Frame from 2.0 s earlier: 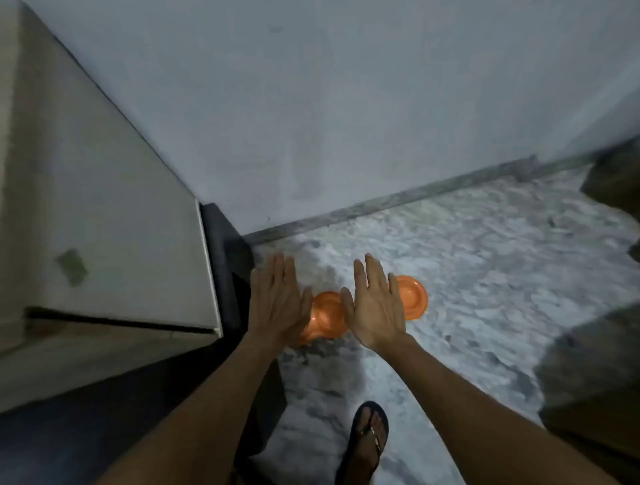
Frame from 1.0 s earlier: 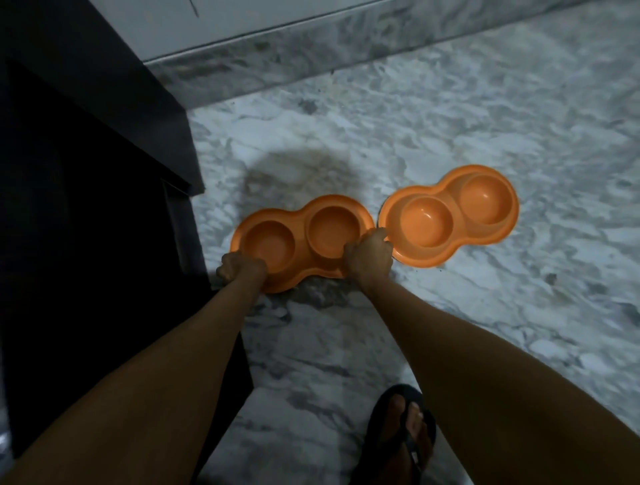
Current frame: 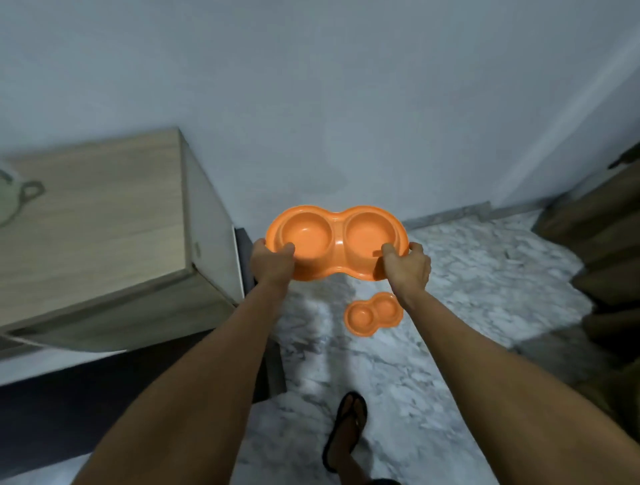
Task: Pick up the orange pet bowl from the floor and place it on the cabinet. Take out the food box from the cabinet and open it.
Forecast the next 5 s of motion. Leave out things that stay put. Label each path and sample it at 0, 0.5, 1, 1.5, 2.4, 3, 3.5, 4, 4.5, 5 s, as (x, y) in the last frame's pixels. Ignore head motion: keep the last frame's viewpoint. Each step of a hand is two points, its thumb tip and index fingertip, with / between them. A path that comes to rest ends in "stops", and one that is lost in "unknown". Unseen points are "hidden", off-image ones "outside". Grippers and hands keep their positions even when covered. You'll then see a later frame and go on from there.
orange double pet bowl: (337, 242) (103, 306) outside outside outside outside stops
left hand: (292, 243)/(272, 241) outside outside outside outside outside outside outside outside outside
right hand: (385, 245)/(407, 245) (193, 292)/(241, 284) outside outside outside outside outside outside outside outside

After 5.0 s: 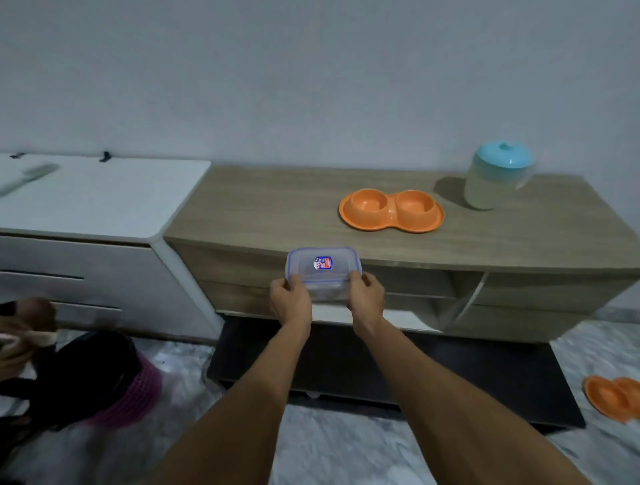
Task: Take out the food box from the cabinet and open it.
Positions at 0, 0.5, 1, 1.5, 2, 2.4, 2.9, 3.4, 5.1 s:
clear plastic food box: (324, 280) (304, 192) (300, 197) (302, 200) (303, 206) (302, 201) (298, 201) (299, 198) (296, 187)
blue-rimmed box lid with sticker: (323, 263) (303, 180) (300, 187) (302, 192) (304, 199) (303, 195) (302, 197) (299, 189) (299, 185)
left hand: (293, 275)/(293, 280) (277, 189)/(278, 196) (278, 194)/(278, 199) (271, 178)/(273, 194) (276, 176)/(277, 195) (275, 170)/(274, 185) (292, 191)/(286, 191) (289, 187)/(282, 175) (291, 200)/(298, 175)
right hand: (350, 273)/(345, 277) (325, 188)/(325, 193) (317, 197)/(320, 200) (334, 185)/(334, 196) (333, 181)/(329, 192) (328, 176)/(333, 179) (297, 172)/(305, 185) (296, 195)/(304, 188) (297, 195)/(296, 189)

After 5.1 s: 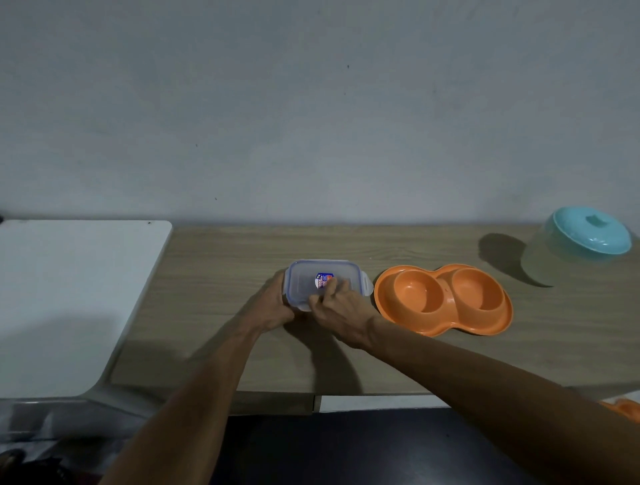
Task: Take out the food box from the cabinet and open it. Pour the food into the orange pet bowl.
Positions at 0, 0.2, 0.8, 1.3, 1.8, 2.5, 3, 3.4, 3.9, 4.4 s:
clear plastic food box: (324, 292) (325, 297) (325, 287) (324, 285) (325, 287) (326, 290) (408, 267) (492, 266) (488, 271) (481, 269)
blue-rimmed box lid with sticker: (324, 281) (325, 271) (334, 240) (325, 214) (316, 239) stops
left hand: (317, 312)/(325, 272) (313, 318)/(323, 275) (317, 316)/(309, 275) (317, 313)/(311, 273) (318, 316)/(309, 279) (325, 318)/(311, 279) (378, 320)/(357, 285) (407, 327)/(379, 284) (404, 325)/(385, 286) (402, 324)/(384, 289)
right hand: (326, 302)/(320, 287) (336, 284)/(322, 273) (349, 220)/(339, 211) (345, 206)/(337, 192) (331, 253)/(326, 252) (357, 291)/(360, 298) (431, 254)/(435, 261) (497, 241)/(516, 256) (472, 251)/(502, 258) (465, 257)/(496, 258)

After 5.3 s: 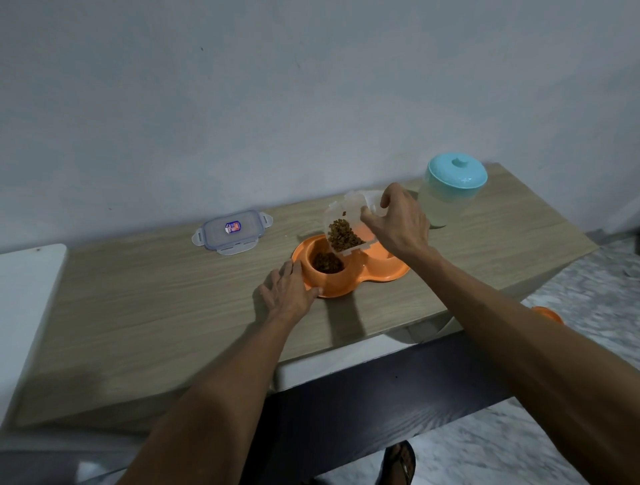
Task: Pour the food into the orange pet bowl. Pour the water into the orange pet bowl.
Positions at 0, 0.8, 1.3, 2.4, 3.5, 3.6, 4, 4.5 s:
clear plastic food box: (356, 221) (340, 199) (335, 209) (345, 208) stops
water pitcher with blue lid: (452, 188) (452, 188) (452, 188) (440, 190) (426, 211) (426, 213) (418, 208) (418, 203)
left hand: (322, 289)/(302, 263) (345, 287)/(298, 256) (342, 290)/(297, 259) (406, 261)/(359, 231) (408, 269)/(358, 235) (411, 267)/(362, 234) (403, 265)/(354, 232) (404, 266)/(354, 232)
right hand: (364, 208)/(385, 206) (354, 177)/(358, 189) (353, 188)/(354, 197) (492, 143)/(484, 155) (460, 175)/(467, 185) (460, 174)/(466, 185) (450, 166)/(458, 180) (449, 162)/(460, 174)

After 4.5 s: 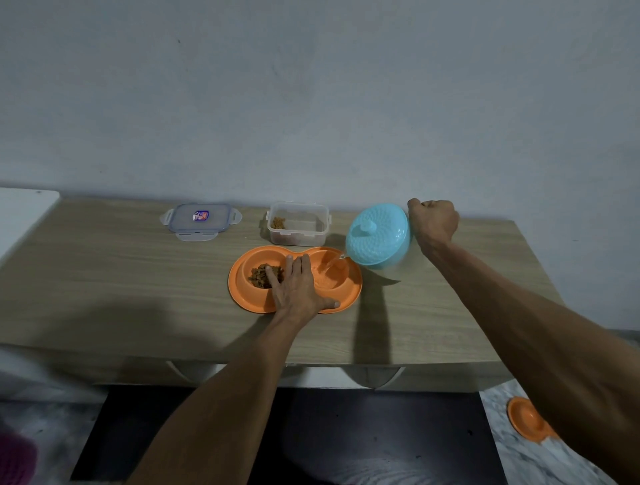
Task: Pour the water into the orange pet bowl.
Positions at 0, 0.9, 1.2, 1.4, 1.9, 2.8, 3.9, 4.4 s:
water pitcher with blue lid: (382, 241) (382, 238) (383, 237) (383, 237) (382, 236) (390, 237) (399, 240) (399, 240)
left hand: (340, 302)/(303, 252) (340, 302)/(303, 253) (340, 302)/(304, 252) (340, 302)/(304, 252) (340, 303)/(303, 253) (340, 302)/(303, 252) (334, 291)/(294, 251) (255, 266)/(223, 272)
right hand: (417, 205)/(420, 221) (419, 202)/(422, 219) (419, 201)/(423, 219) (419, 200)/(422, 218) (419, 200)/(422, 217) (424, 216)/(432, 223) (445, 229)/(432, 239) (378, 270)/(380, 285)

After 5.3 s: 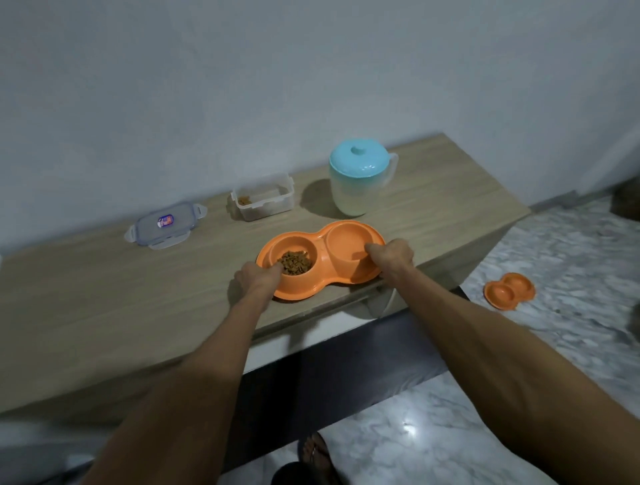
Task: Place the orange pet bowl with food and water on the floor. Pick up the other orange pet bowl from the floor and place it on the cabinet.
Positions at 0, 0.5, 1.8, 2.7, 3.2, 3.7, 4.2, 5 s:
orange double pet bowl: (321, 258) (486, 276) (571, 236) (459, 302) (455, 305) stops
orange double pet bowl: (509, 291) (509, 291) (509, 291) (509, 291) (509, 291) (517, 286) (518, 287) (611, 188)
left hand: (282, 260)/(270, 277) (447, 275)/(423, 284) (555, 234)/(539, 245) (444, 305)/(437, 308) (443, 308)/(431, 313) (500, 292)/(486, 303) (506, 295)/(493, 302) (585, 203)/(569, 215)
right hand: (367, 243)/(381, 252) (559, 274)/(565, 284) (615, 229)/(618, 234) (481, 296)/(485, 299) (483, 296)/(488, 298) (527, 280)/(532, 282) (534, 284)/(539, 284) (634, 184)/(631, 184)

